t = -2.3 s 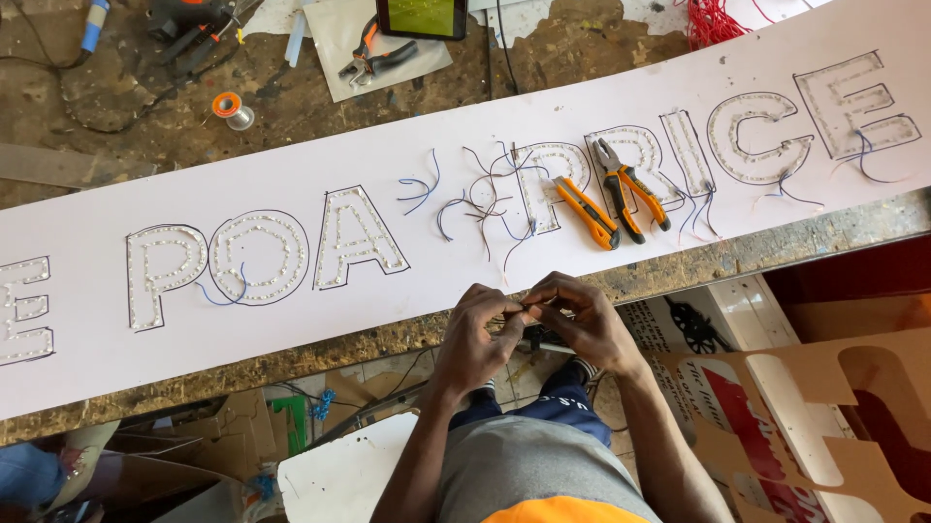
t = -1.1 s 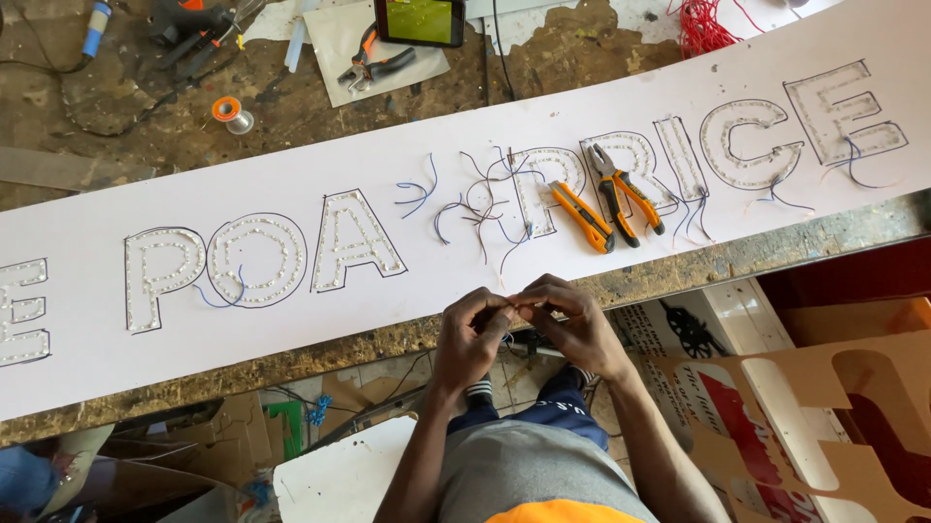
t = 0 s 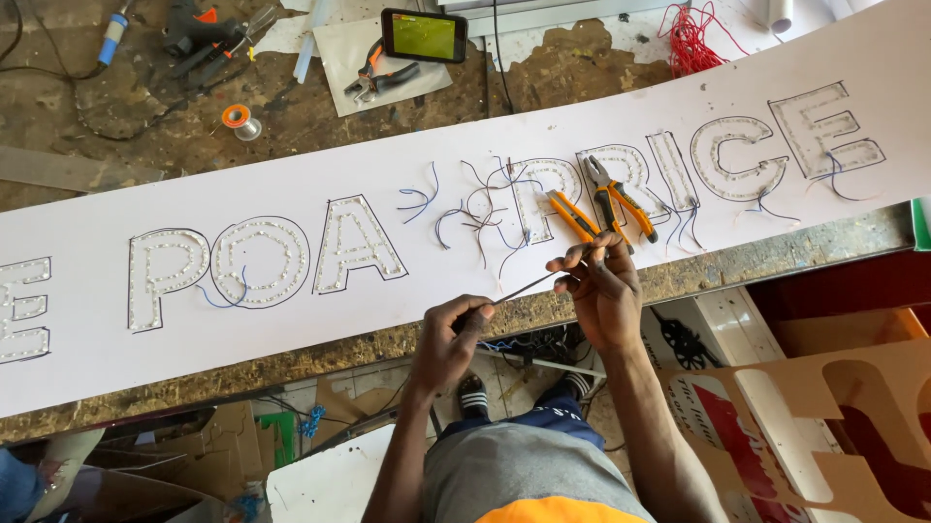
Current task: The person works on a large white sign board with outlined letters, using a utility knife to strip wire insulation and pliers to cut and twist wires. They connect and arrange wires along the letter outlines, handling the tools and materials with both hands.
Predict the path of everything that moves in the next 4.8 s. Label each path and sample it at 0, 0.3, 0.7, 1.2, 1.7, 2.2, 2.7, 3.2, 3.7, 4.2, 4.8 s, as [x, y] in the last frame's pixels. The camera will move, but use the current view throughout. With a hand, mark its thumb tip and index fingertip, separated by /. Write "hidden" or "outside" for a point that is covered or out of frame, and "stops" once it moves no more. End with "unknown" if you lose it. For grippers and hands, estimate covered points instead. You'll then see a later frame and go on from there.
bunch of thin blue and dark wires: [524, 289] [517, 283] [526, 291] [572, 258] [621, 248] [590, 234] [531, 240] [512, 227] [518, 234] stops
left hand: [487, 303]/[502, 306] [454, 307]/[465, 314] [466, 318]/[478, 325] [521, 285]/[532, 287] [589, 275]/[594, 267] [554, 263]/[557, 261] [490, 266]/[502, 263] [472, 254]/[476, 249] [477, 270]/[485, 265] stops
right hand: [598, 251]/[595, 246] [617, 234]/[615, 229] [619, 230]/[620, 223] [659, 202]/[657, 195] [682, 179]/[676, 175] [653, 174]/[648, 174] [596, 191]/[592, 190] [569, 190]/[566, 191] [563, 194]/[563, 195] [571, 194]/[569, 198] [570, 198]/[568, 199]

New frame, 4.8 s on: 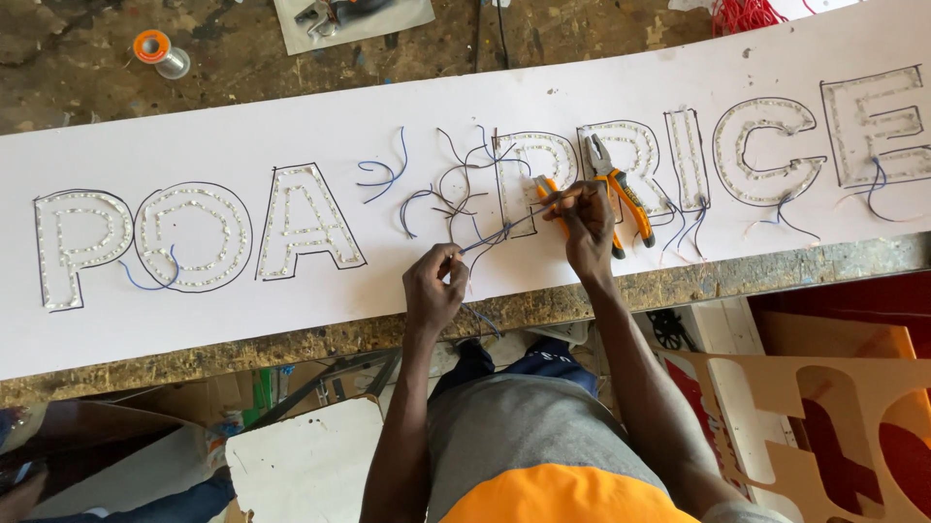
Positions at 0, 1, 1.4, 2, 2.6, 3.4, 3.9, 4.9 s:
bunch of thin blue and dark wires: [498, 234] [493, 239] [465, 246] [477, 264] [392, 295] [375, 274] [391, 280] [398, 278]
short curved blue wire: [378, 167] [378, 167] [378, 167] [378, 167] [378, 167] [378, 167] [300, 194] [293, 213]
short blue wire: [375, 183] [375, 183] [375, 183] [375, 183] [375, 183] [375, 183] [387, 183] [412, 182]
left hand: [455, 261]/[463, 257] [455, 256]/[463, 245] [447, 257]/[454, 248] [479, 274]/[485, 266] [374, 301]/[376, 291] [364, 291]/[370, 281] [374, 291]/[385, 282] [380, 289]/[390, 281]
right hand: [563, 193]/[561, 193] [566, 214]/[564, 216] [585, 212]/[578, 205] [492, 287]/[480, 260] [518, 266]/[506, 268] [399, 173]/[396, 171] [294, 201]/[296, 198] [421, 186]/[417, 185]

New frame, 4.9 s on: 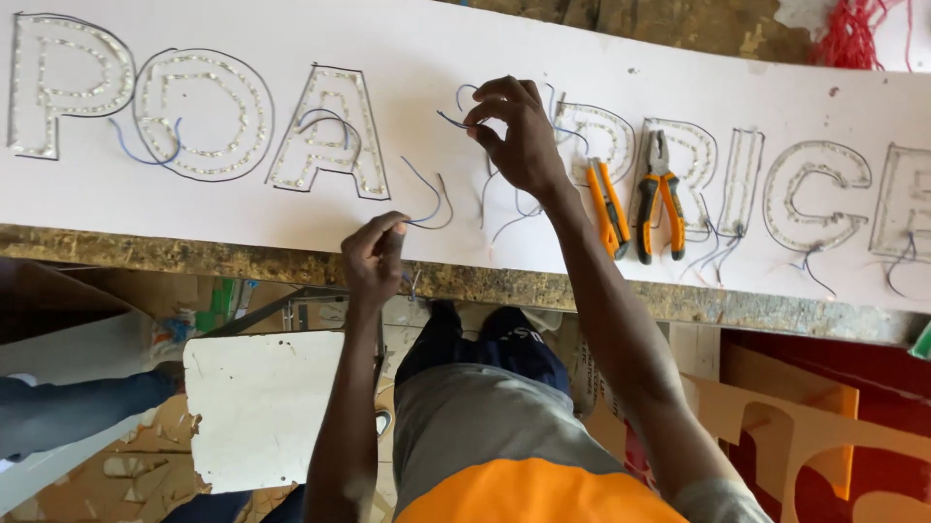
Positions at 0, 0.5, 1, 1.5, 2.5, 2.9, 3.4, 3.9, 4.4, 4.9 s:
bunch of thin blue and dark wires: [422, 221] [456, 262] [414, 272] [395, 229] [369, 207] [321, 219] [330, 252] [364, 219] [437, 197] [531, 250]
short blue wire: [463, 122] [533, 108] [482, 125] [590, 171] [616, 151] hidden hidden hidden hidden hidden
curved dark wire: hidden hidden hidden [554, 171] [590, 133] [516, 76] [202, 107] stops
left hand: [400, 227]/[411, 222] [429, 271]/[439, 264] [388, 276]/[401, 269] [369, 220]/[381, 215] [337, 203]/[350, 202] [292, 219]/[308, 218] [300, 246]/[319, 250] [336, 214]/[346, 215] [418, 192]/[428, 188] [511, 250]/[521, 248]
right hand: [470, 129]/[467, 126] [555, 118]/[548, 96] [493, 141]/[495, 125] [574, 157]/[577, 157] [606, 124]/[594, 117] [494, 85]/[488, 73] [217, 116]/[163, 82] [619, 175]/[603, 176] [534, 226]/[524, 222] [534, 252]/[523, 234]

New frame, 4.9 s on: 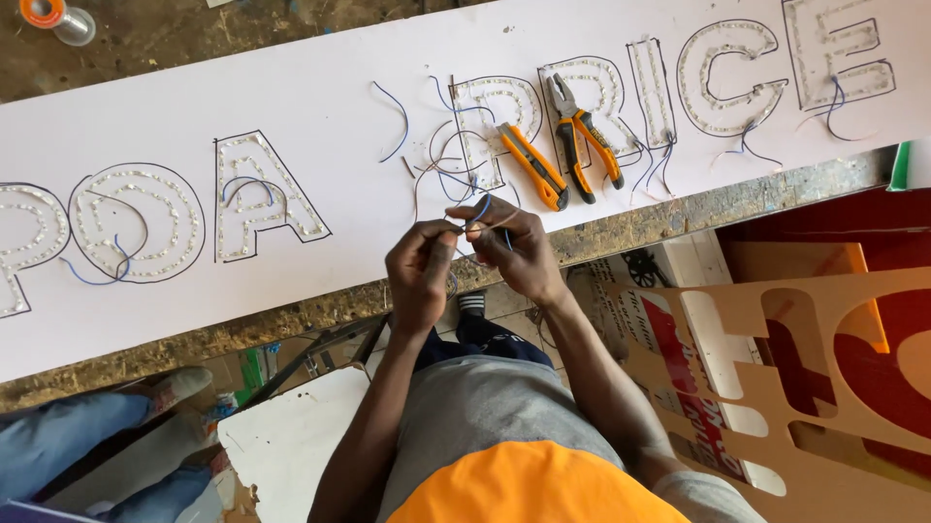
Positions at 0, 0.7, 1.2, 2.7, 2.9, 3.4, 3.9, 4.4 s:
bunch of thin blue and dark wires: [465, 230] [517, 202] [526, 184] [430, 196] [428, 194] [416, 188] [302, 208] [156, 190]
long wavy blue wire: [404, 122] [404, 122] [405, 119] [257, 115] [267, 131] [330, 129] [230, 168] outside
long curved black wire: [444, 141] [444, 141] [444, 141] [261, 139] [269, 158] [329, 162] [239, 204] outside
left hand: [449, 237]/[458, 232] [506, 213]/[514, 217] [407, 144]/[401, 149] [255, 145]/[264, 149] [262, 161]/[269, 165] [325, 161]/[328, 164] [232, 212]/[243, 214] outside
right hand: [466, 232]/[451, 218] [513, 197]/[498, 195] [530, 153]/[516, 156] [434, 179]/[420, 179] [428, 184]/[416, 185] [412, 199]/[399, 201] [299, 230]/[285, 236] [146, 210]/[135, 214]

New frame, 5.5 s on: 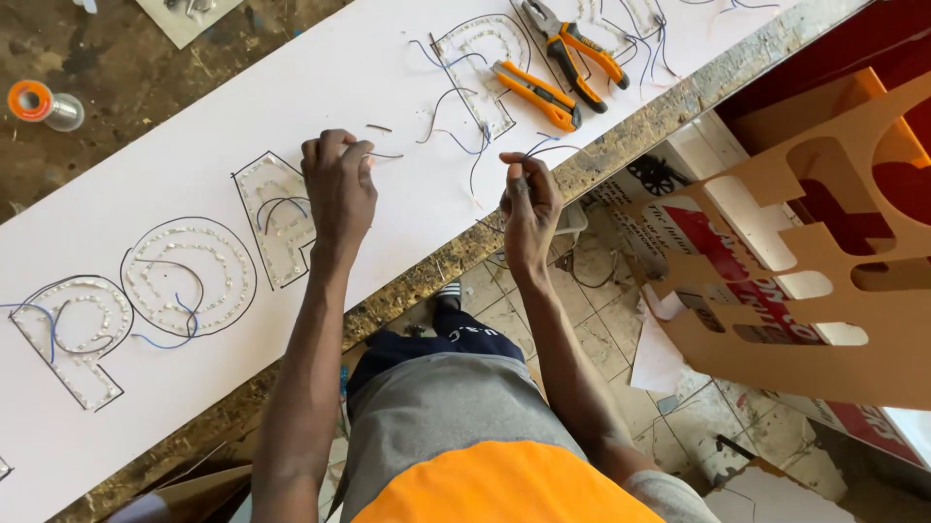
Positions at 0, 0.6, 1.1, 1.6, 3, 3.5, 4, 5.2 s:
bunch of thin blue and dark wires: [527, 157] [540, 146] [528, 148] [524, 147] [354, 202] [87, 338] [111, 310] [540, 147]
bent blue and brown wire pieces: [448, 65] [448, 65] [446, 67] [426, 98] [231, 210] outside hidden hidden
left hand: [364, 165]/[369, 149] [441, 102]/[444, 89] [440, 80]/[444, 60] [413, 104]/[414, 105] [225, 236]/[233, 224] outside outside [441, 110]/[441, 118]
right hand: [516, 168]/[502, 160] [531, 156]/[518, 149] [518, 157]/[507, 148] [517, 156]/[505, 150] [347, 219]/[336, 219] [91, 353]/[85, 356] [110, 327]/[104, 331] [535, 153]/[518, 152]

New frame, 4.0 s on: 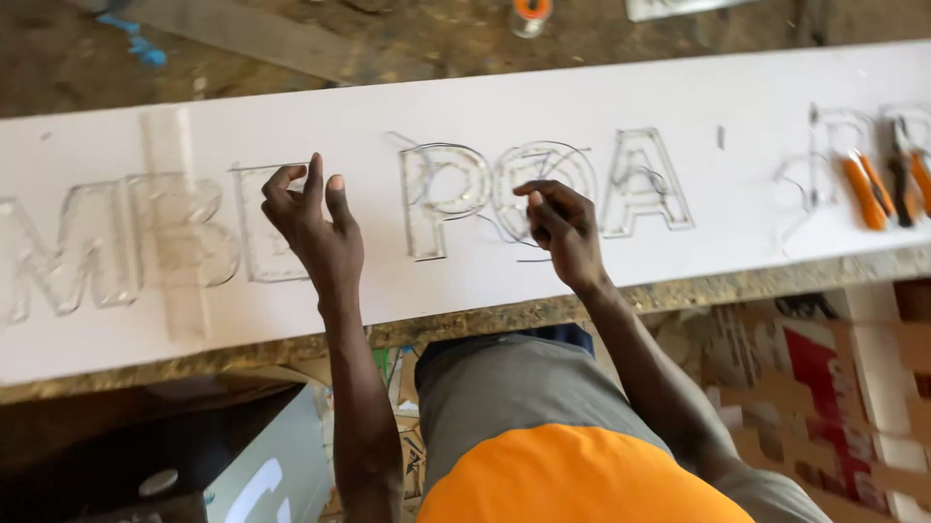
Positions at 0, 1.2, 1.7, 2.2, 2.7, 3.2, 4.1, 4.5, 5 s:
bunch of thin blue and dark wires: [544, 183] [892, 225] [837, 177] [765, 179] [696, 195] [707, 196] [583, 239] [552, 240] [536, 219]
thin dark wire piece: [797, 160] [816, 157] [685, 114] hidden hidden hidden hidden hidden hidden
U-shaped blue wire: [524, 237] [524, 237] [524, 237] [524, 237] [524, 237] [533, 195] [589, 200] [545, 189] [529, 162]
left hand: [333, 178]/[322, 157] [812, 158]/[805, 164] [692, 98]/[672, 111] [545, 98]/[533, 85] [540, 240]/[537, 226] [558, 220]/[555, 201] [574, 236]/[583, 224] [534, 227]/[541, 214] [518, 198]/[524, 189]
right hand: [533, 196]/[518, 196] [888, 228]/[866, 220] [822, 190]/[807, 194] [750, 190]/[733, 187] [687, 204]/[671, 198] [699, 205]/[681, 201] [605, 204]/[569, 202] [648, 183]/[614, 178] [629, 164]/[613, 160]

